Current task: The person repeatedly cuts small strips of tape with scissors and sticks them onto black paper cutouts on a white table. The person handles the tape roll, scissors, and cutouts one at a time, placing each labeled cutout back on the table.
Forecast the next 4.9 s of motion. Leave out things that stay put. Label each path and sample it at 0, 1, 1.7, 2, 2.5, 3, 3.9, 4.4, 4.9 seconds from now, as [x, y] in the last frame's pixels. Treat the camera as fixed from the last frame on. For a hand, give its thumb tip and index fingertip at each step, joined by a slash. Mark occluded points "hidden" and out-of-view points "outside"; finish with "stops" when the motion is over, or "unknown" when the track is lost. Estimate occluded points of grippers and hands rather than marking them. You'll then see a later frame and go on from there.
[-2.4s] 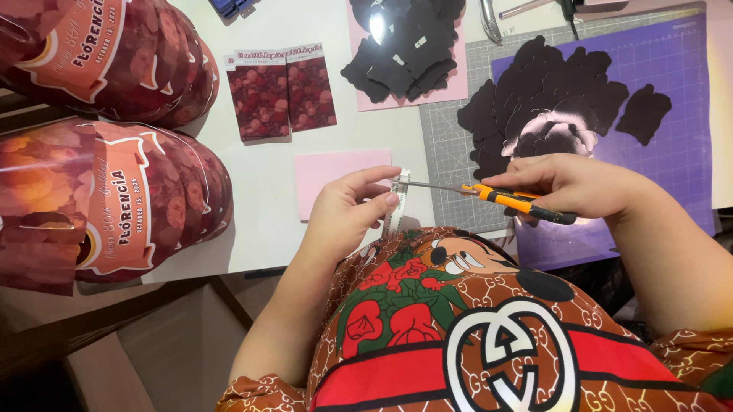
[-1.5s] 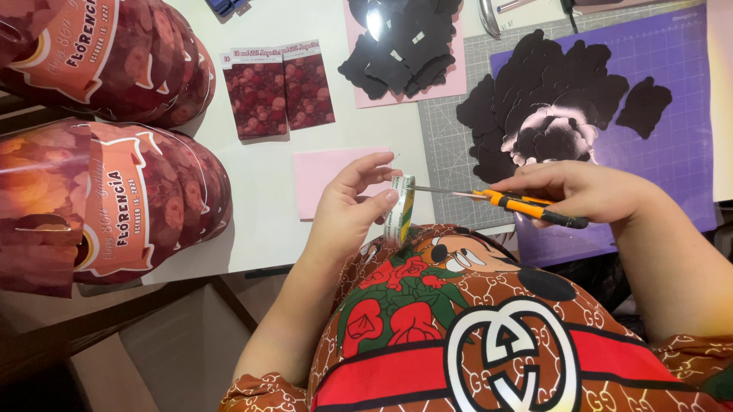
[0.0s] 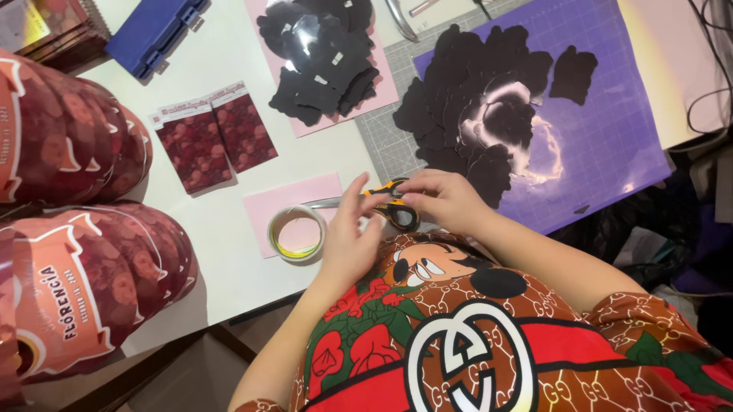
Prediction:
black paper cutout: [489, 174] [491, 171] [489, 168] [482, 164] [342, 70] [328, 54] stops
black paper cutout: hidden hidden hidden hidden hidden hidden [486, 164] [487, 155] [376, 87]
left hand: [373, 221]/[365, 174] [392, 212]/[379, 167] [395, 209]/[385, 167] [366, 203]/[350, 164] [327, 162]/[312, 134] [391, 158]/[393, 118] [361, 192]/[351, 159] [333, 208]/[321, 183] [328, 229]/[296, 205]
right hand: [405, 200]/[402, 190] [487, 180]/[496, 185] [475, 189]/[516, 156] [489, 152]/[499, 137] [344, 51]/[349, 40] [410, 126]/[410, 118] [488, 169]/[495, 169] [476, 174]/[509, 149] [389, 75]/[399, 57]

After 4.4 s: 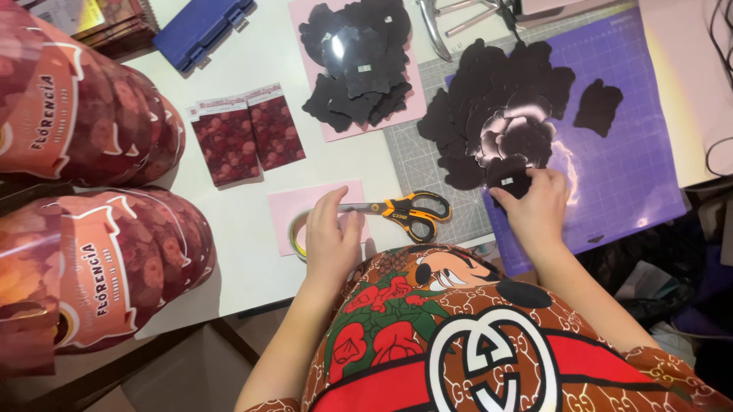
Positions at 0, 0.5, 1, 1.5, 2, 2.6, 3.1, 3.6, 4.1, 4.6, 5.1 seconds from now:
orange and black scissors: [396, 208] [396, 208] [387, 208] [404, 205] [447, 216] [442, 218] [450, 215] [446, 223] [441, 220] [383, 213] [394, 209]
roll of tape: [313, 236] [319, 231] [315, 210] [344, 211] [350, 236] [363, 246] [361, 246] [362, 240] [364, 240] [302, 230] [307, 231]
black paper cutout: [508, 179] [415, 102] [368, 62] stops
left hand: [354, 214]/[345, 189] [345, 234]/[318, 208] [306, 230]/[292, 200] [327, 218]/[320, 194] [343, 229]/[340, 204] [356, 237]/[355, 207] [359, 237]/[360, 206] [359, 234]/[355, 201] [360, 236]/[358, 204] [329, 229]/[329, 202] [428, 229]/[434, 180]
right hand: [494, 195]/[529, 174] [422, 92]/[433, 77] [417, 205]/[410, 186] [429, 234]/[414, 191] [479, 250]/[437, 210] [477, 244]/[431, 214] [483, 239]/[439, 206] [482, 250]/[437, 219] [474, 241]/[431, 214] [404, 231]/[398, 216] [450, 200]/[448, 192]

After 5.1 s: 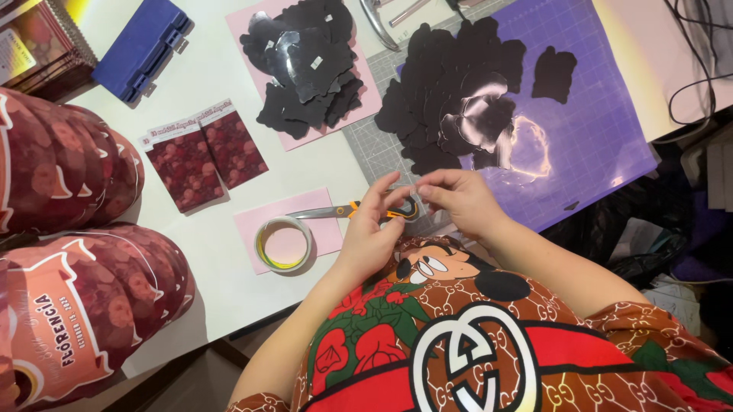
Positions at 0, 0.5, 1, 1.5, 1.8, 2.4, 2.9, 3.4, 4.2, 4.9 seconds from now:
black paper cutout: [493, 119] [493, 119] [479, 115] [472, 127] [398, 105] [321, 70] [321, 70] [321, 70] [321, 70] hidden
black paper cutout: hidden hidden hidden hidden hidden [464, 119] [464, 119] [453, 122] [456, 126] [319, 73]
left hand: [399, 222]/[397, 172] [385, 221]/[376, 175] [372, 227]/[360, 189] [364, 227]/[352, 191] [349, 225]/[336, 191] [372, 206]/[359, 165] [358, 214]/[345, 179] [352, 221]/[343, 192] [335, 220]/[326, 195] [299, 243]/[285, 220]
right hand: [420, 189]/[418, 181] [487, 132]/[489, 126] [478, 125]/[491, 115] [472, 135]/[489, 110] [403, 91]/[407, 76] [372, 168]/[370, 163] [476, 135]/[479, 127] [458, 133]/[463, 123] [461, 133]/[472, 118] [368, 128]/[370, 121]

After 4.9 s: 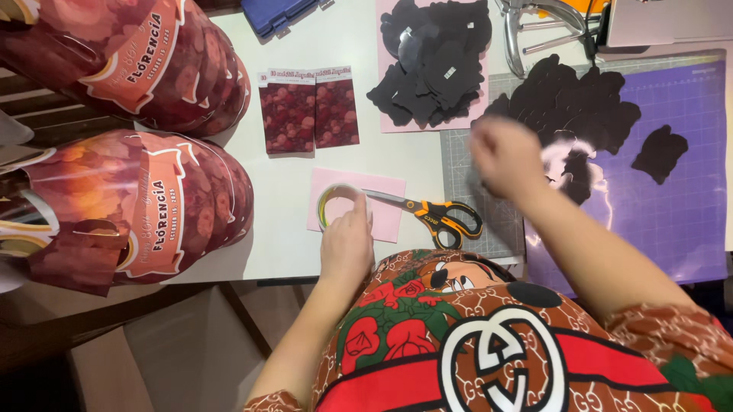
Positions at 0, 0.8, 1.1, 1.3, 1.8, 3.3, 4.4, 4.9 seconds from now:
orange and black scissors: [428, 211] [486, 224] [487, 221] [486, 221] [473, 217] [431, 209] stops
roll of tape: [342, 209] [390, 229] [396, 243] [394, 243] [393, 242] [344, 212] [338, 213] [365, 214]
black paper cutout: hidden hidden hidden hidden hidden [579, 149] [506, 114] [463, 69]
left hand: [366, 220]/[362, 195] [384, 226]/[382, 188] [393, 236]/[395, 200] [393, 238]/[396, 202] [390, 239]/[391, 205] [439, 201]/[436, 172] [365, 226]/[359, 198] [361, 222]/[350, 189]
right hand: [472, 139]/[475, 134] [513, 255]/[473, 214] [517, 251]/[476, 216] [516, 246]/[476, 215] [498, 238]/[470, 208] [554, 156]/[556, 159] [512, 115]/[531, 96] [456, 170]/[462, 154]

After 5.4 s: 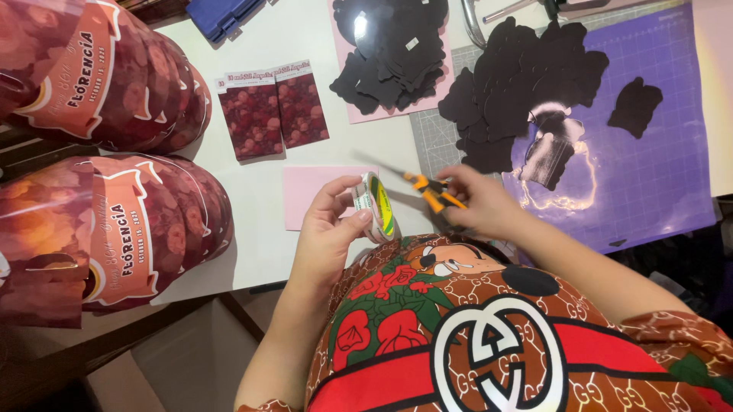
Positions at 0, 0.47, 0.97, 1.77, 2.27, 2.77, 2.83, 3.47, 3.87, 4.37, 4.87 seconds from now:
orange and black scissors: [426, 189] [473, 201] [480, 203] [503, 202] [501, 213] [487, 212] [487, 211] [503, 200] [502, 220] [503, 221] [491, 225]
roll of tape: [377, 208] [383, 233] [386, 243] [387, 242] [390, 242] [392, 245] stops
left hand: [371, 213]/[357, 178] [381, 226]/[376, 186] [387, 238]/[389, 196] [390, 234]/[391, 192] [391, 235]/[385, 189] [397, 239]/[395, 194] [398, 238]/[396, 194] [396, 241]/[382, 179] [398, 241]/[369, 172] [402, 244]/[367, 171] [403, 245]/[371, 171]
right hand: [449, 212]/[438, 173] [506, 230]/[464, 195] [511, 224]/[470, 199] [540, 229]/[495, 195] [538, 238]/[492, 208] [522, 231]/[477, 208] [521, 224]/[477, 208] [536, 231]/[493, 196] [541, 242]/[492, 220] [542, 248]/[492, 219] [523, 250]/[479, 220]

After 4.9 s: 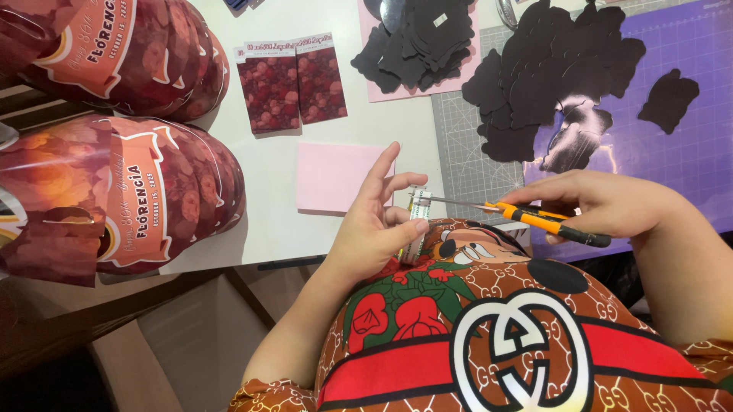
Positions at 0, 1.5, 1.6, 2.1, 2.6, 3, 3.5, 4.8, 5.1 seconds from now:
orange and black scissors: [513, 213] [457, 185] [453, 186] [454, 190] [452, 186] [459, 185] stops
roll of tape: [415, 227] [346, 191] stops
black paper cutout: hidden [571, 151] [571, 151] [571, 151] [571, 151] [571, 151] [570, 152] [544, 107] [448, 32]
left hand: [423, 225]/[395, 147] [382, 188]/[350, 136] [382, 186]/[357, 132] [380, 180]/[368, 129] [412, 182]/[389, 133] [442, 175]/[427, 128] [432, 177]/[414, 124] [405, 175]/[389, 134] [398, 161]/[403, 122]
right hand: [546, 239]/[500, 207] [486, 191]/[463, 174] [482, 192]/[459, 175] [483, 196]/[456, 178] [459, 187]/[457, 174] [462, 183]/[465, 175] [580, 155]/[583, 157] [555, 109]/[578, 88] [458, 30]/[470, 5]

